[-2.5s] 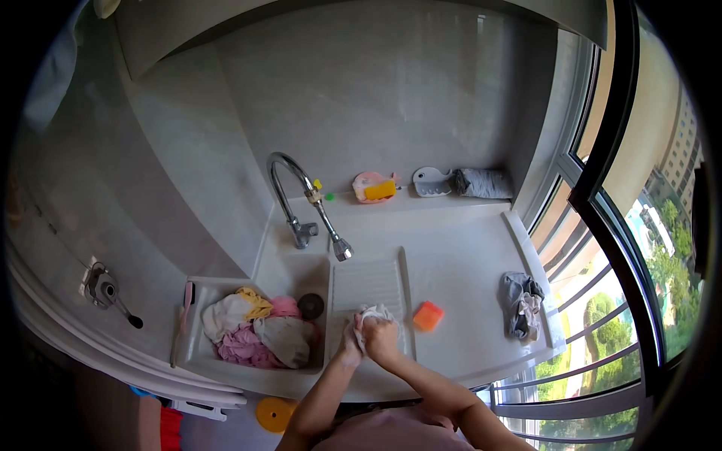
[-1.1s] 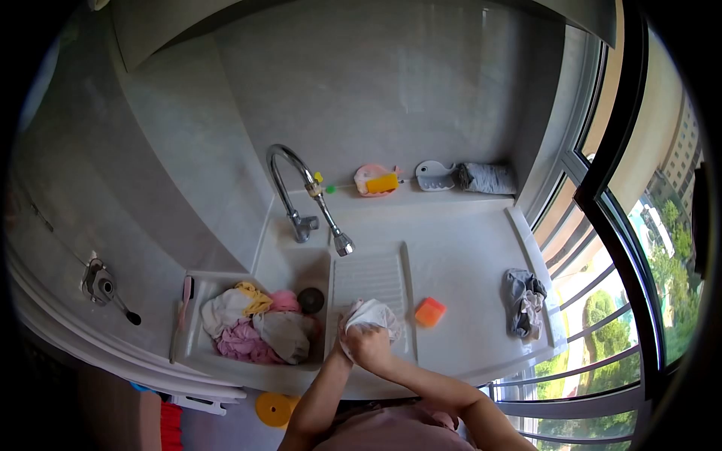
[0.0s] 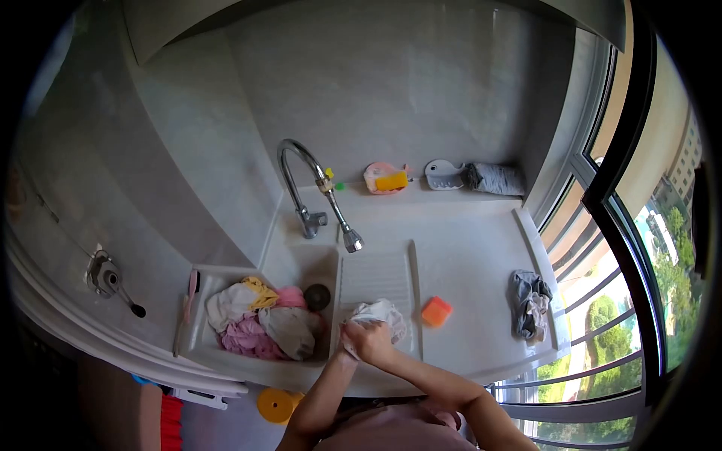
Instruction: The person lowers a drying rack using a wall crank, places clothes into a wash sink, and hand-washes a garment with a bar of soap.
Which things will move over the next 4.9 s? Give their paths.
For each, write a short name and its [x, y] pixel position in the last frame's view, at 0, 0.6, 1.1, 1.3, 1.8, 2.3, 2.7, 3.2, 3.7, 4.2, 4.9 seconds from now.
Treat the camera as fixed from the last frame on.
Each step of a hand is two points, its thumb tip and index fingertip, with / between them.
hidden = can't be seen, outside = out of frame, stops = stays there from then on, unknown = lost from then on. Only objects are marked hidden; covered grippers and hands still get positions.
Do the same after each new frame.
left hand: [364, 306]/[378, 307] [365, 306]/[381, 306] [367, 309]/[379, 311] [373, 305]/[378, 308] [369, 293]/[386, 297] [359, 302]/[376, 303] [375, 299]/[377, 299] [361, 290]/[382, 295] [368, 302]/[378, 304] [358, 302]/[370, 303] [343, 299]/[356, 300]
right hand: [343, 327]/[354, 328] [354, 321]/[360, 323] [372, 300]/[379, 309] [393, 287]/[389, 297] [363, 296]/[371, 304] [358, 312]/[365, 315] [383, 283]/[379, 291] [365, 291]/[374, 298] [364, 313]/[364, 308] [370, 306]/[368, 300] [354, 318]/[358, 312]

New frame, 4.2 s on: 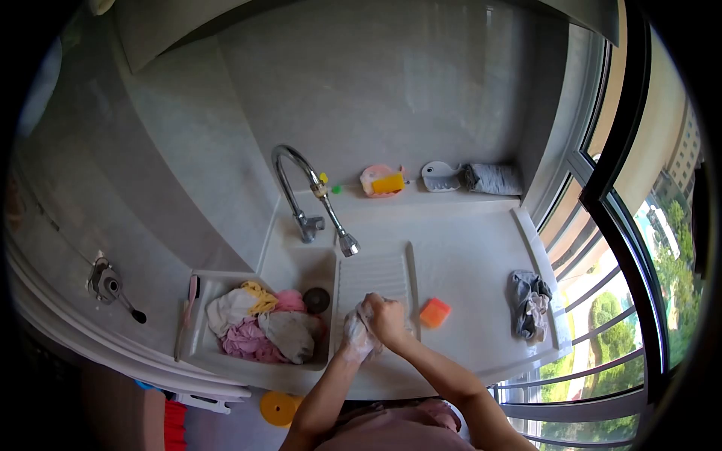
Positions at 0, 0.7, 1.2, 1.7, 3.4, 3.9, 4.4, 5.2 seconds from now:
small white garment: [363, 326] [360, 323] [360, 323] [362, 321] [373, 296] [353, 318] [363, 320] [357, 316]
left hand: [355, 305]/[367, 307] [340, 303]/[353, 304] [358, 299]/[371, 297] [348, 300]/[361, 297] [353, 298]/[369, 290] [351, 305]/[355, 302] [367, 304]/[375, 309] [359, 297]/[370, 297]
right hand: [366, 310]/[365, 304] [350, 322]/[354, 316] [362, 310]/[363, 306] [358, 318]/[361, 311] [372, 285]/[373, 282] [348, 322]/[345, 312] [371, 293]/[370, 286] [359, 303]/[360, 296]

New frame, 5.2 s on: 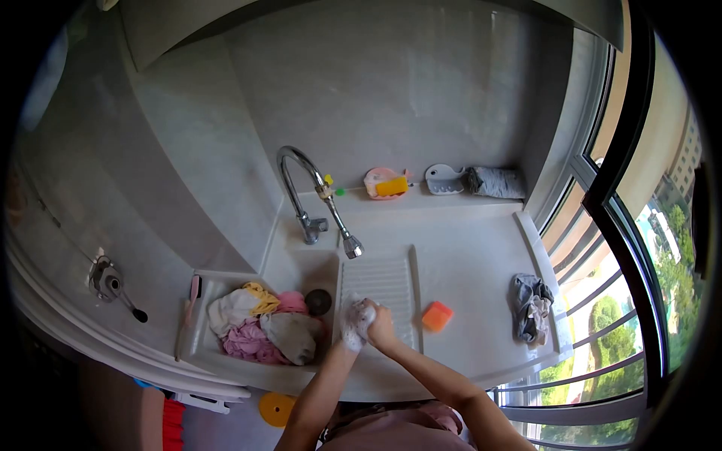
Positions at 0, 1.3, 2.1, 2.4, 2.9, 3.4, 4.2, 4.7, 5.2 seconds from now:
small white garment: [360, 318] [354, 310] [358, 317] [350, 311] [351, 311] [373, 310] [366, 318] [365, 321] [375, 310]
left hand: [362, 300]/[373, 300] [367, 294]/[375, 295] [361, 303]/[370, 306] [362, 288]/[365, 298] [351, 279]/[358, 295] [363, 288]/[370, 307] [365, 296]/[369, 305] [361, 291]/[368, 308] [361, 287]/[371, 298]
right hand: [362, 305]/[363, 298] [361, 302]/[361, 295] [367, 299]/[373, 297] [331, 305]/[361, 299] [354, 290]/[360, 295] [376, 295]/[376, 298] [371, 310]/[373, 311] [373, 308]/[373, 309] [373, 288]/[378, 298]

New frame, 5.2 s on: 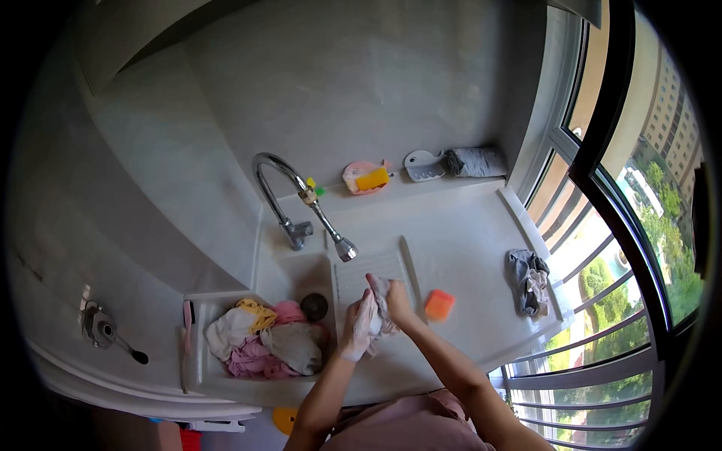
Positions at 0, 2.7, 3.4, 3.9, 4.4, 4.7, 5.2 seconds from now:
small white garment: [379, 309] [357, 314] [373, 309] [374, 309] [379, 315] [371, 316] [378, 317]
left hand: [362, 289]/[374, 298] [363, 294]/[377, 295] [358, 300]/[360, 285] [360, 291]/[367, 287] [366, 294]/[380, 291] [367, 297]/[380, 295] [361, 300]/[373, 299]
right hand: [372, 287]/[379, 296] [362, 307]/[366, 303] [388, 273]/[390, 277] [366, 297]/[371, 300] [374, 287]/[378, 288] [370, 305]/[372, 303] [367, 304]/[373, 300]

